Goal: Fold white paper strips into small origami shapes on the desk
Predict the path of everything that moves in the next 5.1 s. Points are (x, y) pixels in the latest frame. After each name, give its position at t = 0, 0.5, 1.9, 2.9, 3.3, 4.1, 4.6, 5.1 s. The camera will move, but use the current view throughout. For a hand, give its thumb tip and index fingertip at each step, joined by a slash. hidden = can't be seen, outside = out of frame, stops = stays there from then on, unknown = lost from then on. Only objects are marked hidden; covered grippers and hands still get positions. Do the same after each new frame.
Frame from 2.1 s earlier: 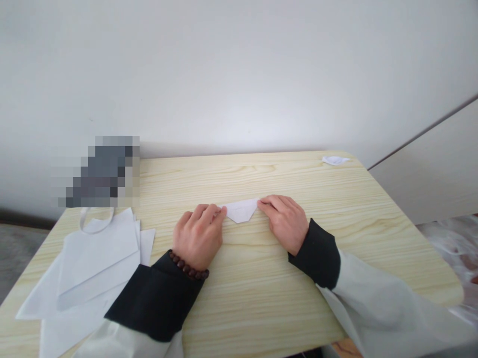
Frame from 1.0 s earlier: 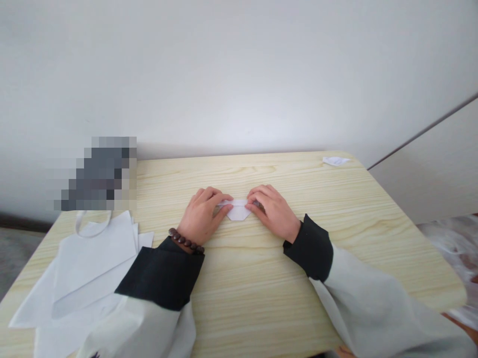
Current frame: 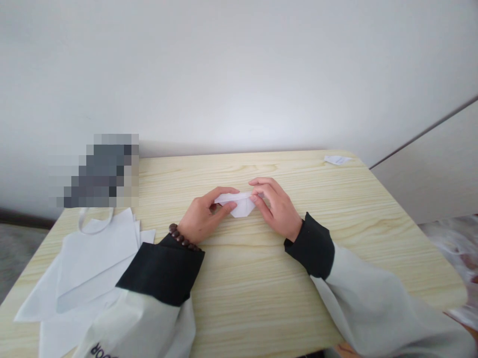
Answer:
left hand: (236, 204)/(236, 193) (238, 208)/(239, 204) (239, 207)/(238, 208) (233, 200)/(233, 199) (236, 203)/(235, 202) (234, 200)/(231, 197) (229, 201)/(232, 202) (228, 204)/(232, 204)
right hand: (255, 197)/(251, 197) (252, 204)/(251, 196) (247, 208)/(249, 210) (251, 202)/(248, 202) (248, 206)/(248, 208) (250, 205)/(250, 205) stops

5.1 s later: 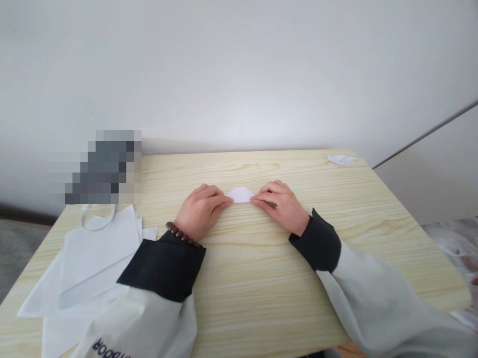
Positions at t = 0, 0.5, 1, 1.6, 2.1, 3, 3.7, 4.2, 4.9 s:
left hand: (230, 202)/(234, 202) (226, 199)/(231, 195) (226, 197)/(229, 198) (224, 200)/(227, 197) (226, 206)/(221, 210) (229, 206)/(222, 210) (227, 208)/(229, 206) (223, 209)/(241, 211) (223, 208)/(241, 210)
right hand: (254, 202)/(250, 202) (258, 195)/(251, 195) (260, 195)/(249, 193) (261, 196)/(250, 193) (261, 196)/(251, 193) (263, 200)/(238, 203) (263, 203)/(239, 207) (260, 198)/(247, 200) (263, 204)/(247, 208)

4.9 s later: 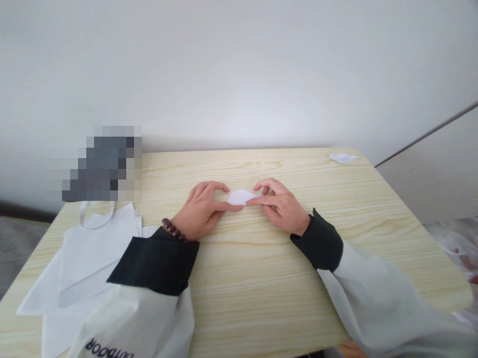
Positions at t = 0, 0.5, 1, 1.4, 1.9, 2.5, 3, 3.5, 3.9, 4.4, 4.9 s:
left hand: (223, 206)/(242, 209) (223, 206)/(237, 209) (231, 200)/(233, 199) (238, 204)/(242, 203) (233, 200)/(235, 204) (226, 200)/(232, 191) (231, 198)/(233, 200) (230, 197)/(233, 198) (230, 199)/(237, 197) (238, 204)/(239, 182) (238, 203)/(239, 203)
right hand: (264, 203)/(247, 206) (267, 200)/(255, 206) (251, 206)/(247, 200) (250, 206)/(245, 205) (253, 203)/(248, 202) (256, 200)/(252, 201) (254, 201)/(258, 203) (259, 195)/(257, 196) (257, 196)/(261, 193) (254, 203)/(255, 197) (251, 206)/(253, 209)

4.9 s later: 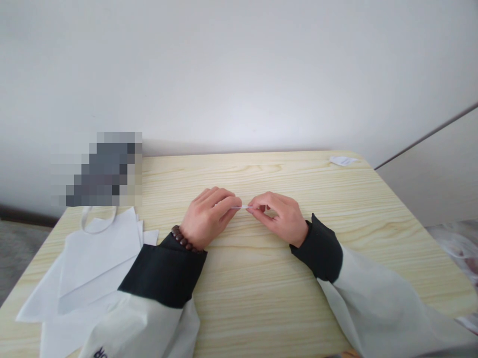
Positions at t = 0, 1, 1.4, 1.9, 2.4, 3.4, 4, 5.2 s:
folded white origami paper: (240, 208) (240, 206) (239, 200) (233, 207) (233, 211) (237, 199) (238, 199) (230, 211)
left hand: (239, 207)/(240, 207) (236, 206)/(243, 205) (234, 203)/(244, 200) (240, 207)/(247, 201) (240, 209)/(247, 205) (227, 201)/(238, 195) (227, 201)/(239, 195) (249, 209)/(249, 209)
right hand: (251, 210)/(254, 213) (252, 210)/(254, 212) (255, 206)/(253, 205) (257, 204)/(250, 202) (253, 207)/(247, 204) (255, 202)/(254, 196) (256, 202)/(252, 199) (253, 206)/(252, 204)

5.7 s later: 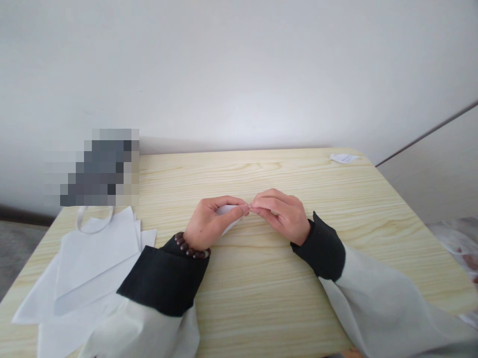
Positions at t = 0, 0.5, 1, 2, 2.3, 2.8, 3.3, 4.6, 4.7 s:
folded white origami paper: (228, 213) (227, 219) (231, 212) (231, 211) (232, 213) (231, 213) (231, 214) (237, 200) (239, 200)
left hand: (249, 208)/(248, 211) (249, 208)/(247, 213) (252, 210)/(251, 211) (250, 209)/(251, 210) (250, 210)/(250, 211) (251, 210)/(250, 209) (249, 210)/(250, 213) (246, 207)/(238, 187) (246, 207)/(241, 194)
right hand: (256, 212)/(249, 210) (257, 213)/(250, 211) (261, 205)/(257, 219) (258, 207)/(257, 217) (255, 206)/(257, 219) (256, 207)/(255, 216) (256, 208)/(257, 220) (265, 195)/(263, 202) (263, 195)/(260, 200)

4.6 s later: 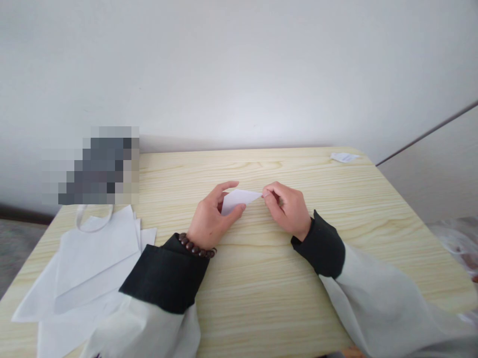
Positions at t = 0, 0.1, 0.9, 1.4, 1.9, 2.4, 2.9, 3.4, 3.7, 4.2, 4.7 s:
folded white origami paper: (238, 199) (239, 199) (258, 195) (259, 204) (259, 204) (260, 204) (261, 202) (261, 198) (262, 197) (262, 202) (266, 201)
left hand: (246, 206)/(239, 185) (247, 206)/(241, 193) (244, 201)/(244, 196) (245, 204)/(235, 204) (245, 203)/(240, 201) (242, 203)/(241, 203) (242, 202)/(239, 202) (238, 203)/(244, 204) (238, 203)/(244, 197) (243, 197)/(244, 207) (247, 206)/(246, 211)
right hand: (265, 194)/(264, 201) (264, 194)/(261, 199) (260, 202)/(260, 198) (254, 208)/(257, 207) (254, 208)/(255, 205) (255, 206)/(257, 210) (252, 206)/(256, 205) (254, 209)/(257, 196) (255, 207)/(256, 196) (253, 208)/(254, 201) (251, 206)/(254, 200)

